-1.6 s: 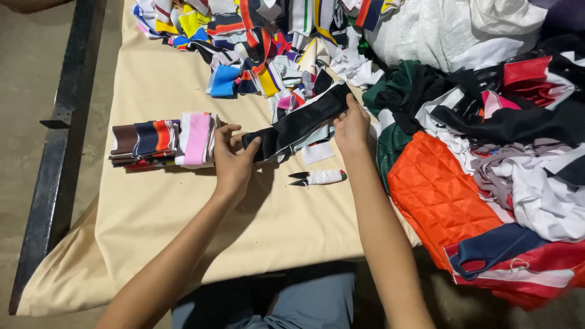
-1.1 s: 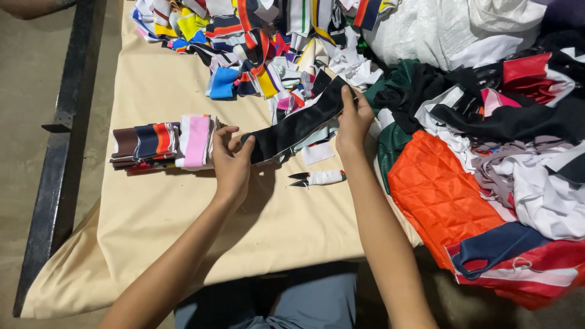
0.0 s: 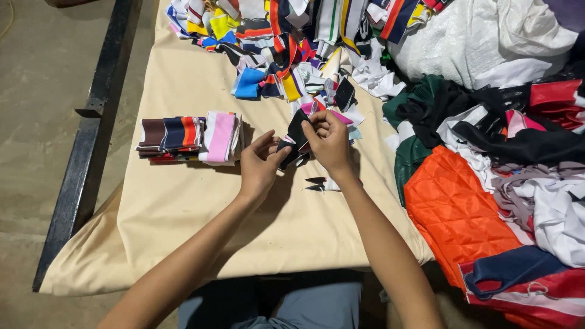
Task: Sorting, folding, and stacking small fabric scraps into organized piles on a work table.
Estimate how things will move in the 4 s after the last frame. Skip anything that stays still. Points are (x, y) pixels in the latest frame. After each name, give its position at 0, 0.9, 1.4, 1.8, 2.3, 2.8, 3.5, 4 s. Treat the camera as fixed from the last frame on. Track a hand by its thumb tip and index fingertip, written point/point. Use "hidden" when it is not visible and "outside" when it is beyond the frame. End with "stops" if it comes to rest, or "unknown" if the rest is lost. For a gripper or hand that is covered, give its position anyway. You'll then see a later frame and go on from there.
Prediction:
black and magenta fabric strip bundle: (295, 139) (280, 141) (280, 141) (280, 141) (282, 138) (283, 141) (288, 145) (291, 128)
left hand: (290, 148)/(274, 133) (278, 139)/(275, 140) (282, 135)/(276, 138) (278, 133)/(277, 135) (277, 134)/(266, 133) (278, 135)/(263, 130) (278, 134)/(268, 132) (262, 128)/(254, 128)
right hand: (305, 122)/(309, 121) (281, 145)/(286, 141) (281, 144)/(288, 141) (280, 146)/(285, 143) (282, 141)/(289, 142) (281, 144)/(288, 145) (301, 141)/(294, 145) (307, 117)/(300, 119)

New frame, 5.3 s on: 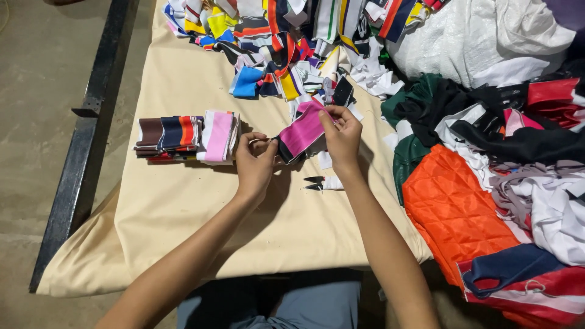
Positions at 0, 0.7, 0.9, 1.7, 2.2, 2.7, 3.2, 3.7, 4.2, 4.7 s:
black and magenta fabric strip bundle: (302, 133) (287, 140) (289, 140) (284, 136) (204, 135) (176, 136) (182, 139) (177, 131) (172, 128) (168, 124)
left hand: (276, 140)/(265, 138) (275, 138)/(266, 139) (279, 134)/(266, 135) (265, 133)/(256, 122) (186, 143)/(170, 139) (151, 150)/(137, 148) (167, 152)/(152, 149) (198, 165)/(184, 143) (201, 172)/(183, 138) (207, 173)/(183, 136)
right hand: (319, 112)/(323, 109) (284, 147)/(287, 142) (284, 147)/(283, 143) (283, 123)/(287, 108) (194, 117)/(192, 109) (152, 122)/(153, 111) (164, 128)/(164, 116) (181, 133)/(181, 129) (182, 145)/(166, 124) (177, 147)/(160, 122)

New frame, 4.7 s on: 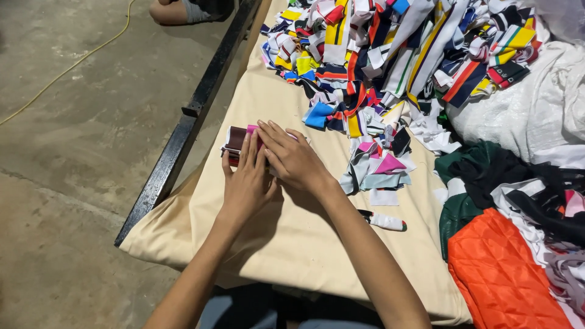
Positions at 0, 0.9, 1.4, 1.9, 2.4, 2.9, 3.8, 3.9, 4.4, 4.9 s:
thread snips with white wrapped handle: (381, 220) (371, 206) (395, 192) (371, 165) (381, 164) (379, 165) (386, 170) (387, 170) (376, 168) (392, 163)
black and white fabric strip: (357, 170) (357, 170) (358, 162) (351, 162) (351, 161) (351, 165) (365, 165) (366, 167) (352, 156) (360, 163)
left hand: (275, 180)/(266, 144) (308, 176)/(305, 141) (349, 174)/(349, 169) (341, 158)/(342, 146) (340, 166)/(335, 147) (355, 165)/(336, 145) (371, 186)/(364, 149) (365, 185)/(363, 159) (349, 162)/(334, 135) (360, 162)/(354, 145)
right hand: (264, 151)/(255, 128) (358, 211)/(356, 194) (397, 192)/(387, 188) (357, 169)/(357, 166) (365, 166)/(366, 166) (364, 167)/(365, 166) (379, 162)/(377, 159) (380, 160)/(378, 158) (359, 169)/(360, 164) (376, 161)/(374, 156)

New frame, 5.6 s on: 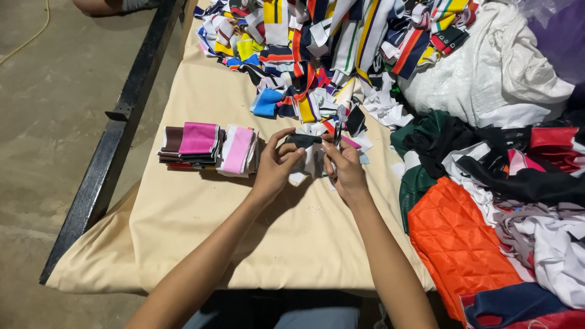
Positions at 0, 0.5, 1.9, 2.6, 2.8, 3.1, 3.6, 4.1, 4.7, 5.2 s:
thread snips with white wrapped handle: (336, 142) (334, 148) (328, 163) (319, 172) (324, 151) (330, 149) (336, 147) (319, 159) (328, 147) (336, 145)
black and white fabric strip: (304, 144) (300, 170) (304, 199) stops
magenta fabric strip: (351, 143) (351, 143) (310, 146) (297, 163) (300, 159) (307, 162) (305, 169) (297, 159) (301, 168) (302, 160)
left hand: (305, 151)/(294, 128) (291, 142)/(281, 123) (310, 159)/(301, 137) (295, 143)/(289, 130) (289, 142)/(283, 130) (309, 164)/(302, 133) (306, 157)/(306, 140) (294, 144)/(291, 127) (300, 152)/(304, 145) (314, 163)/(294, 117)
right hand: (322, 143)/(321, 138) (328, 147)/(320, 144) (321, 147)/(311, 151) (301, 175)/(299, 175) (318, 148)/(308, 152) (317, 145)/(315, 149) (317, 150)/(319, 143) (296, 164)/(300, 161) (311, 152)/(313, 149) (315, 147)/(320, 142)

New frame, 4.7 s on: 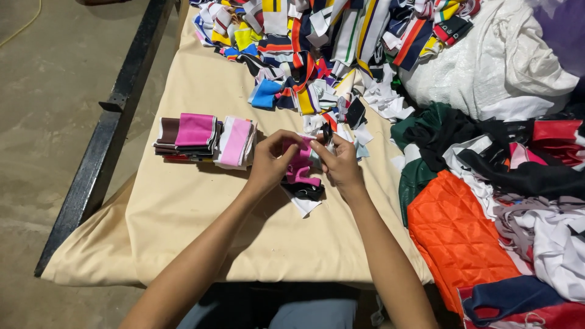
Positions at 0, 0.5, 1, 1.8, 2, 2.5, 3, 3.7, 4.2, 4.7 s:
thread snips with white wrapped handle: (328, 141) (336, 138) (340, 135) (348, 139) (346, 135) (340, 134) (327, 139) (324, 141) (329, 139) (345, 124)
black and white fabric strip: (304, 194) (304, 194) (305, 186) (309, 152) (315, 152) (305, 154) (303, 156) (306, 160) (307, 155) (299, 159)
magenta fabric strip: (301, 162) (302, 153) (304, 163) (292, 148) (289, 156) (291, 164) (294, 170) stops
left hand: (300, 146)/(304, 138) (314, 156)/(294, 110) (310, 176)/(308, 161) (300, 138)/(297, 149) (304, 146)/(283, 128) (307, 147)/(304, 139) (294, 148)/(285, 132) (298, 149)/(294, 127) (302, 146)/(296, 124) (294, 143)/(301, 134)
right hand: (312, 146)/(314, 143) (316, 140)/(320, 135) (323, 136)/(327, 133) (337, 135)/(337, 131) (334, 140)/(333, 137) (325, 136)/(327, 140) (313, 139)/(314, 141) (312, 141)/(310, 146) (312, 142)/(316, 140) (339, 125)/(334, 120)

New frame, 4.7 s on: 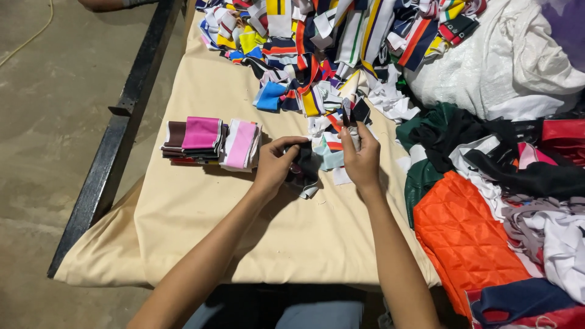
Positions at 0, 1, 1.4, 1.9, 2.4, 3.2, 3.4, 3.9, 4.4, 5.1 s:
thread snips with white wrapped handle: (350, 127) (334, 151) (329, 153) (331, 153) (324, 144) (326, 148) (327, 148) (322, 150) (323, 150) (326, 167)
left hand: (299, 146)/(306, 137) (311, 152)/(306, 128) (314, 152)/(309, 130) (309, 149)/(304, 124) (300, 142)/(298, 122) (295, 139)/(295, 129) (297, 142)/(295, 129) (304, 143)/(301, 126) (302, 141)/(296, 120) (315, 170)/(320, 142)
right hand: (344, 129)/(339, 123) (338, 144)/(327, 162) (331, 148)/(328, 172) (332, 144)/(328, 171) (331, 150)/(319, 137) (334, 154)/(321, 150) (334, 151)/(319, 152) (327, 150)/(322, 167) (326, 148)/(326, 170) (327, 165)/(318, 175)

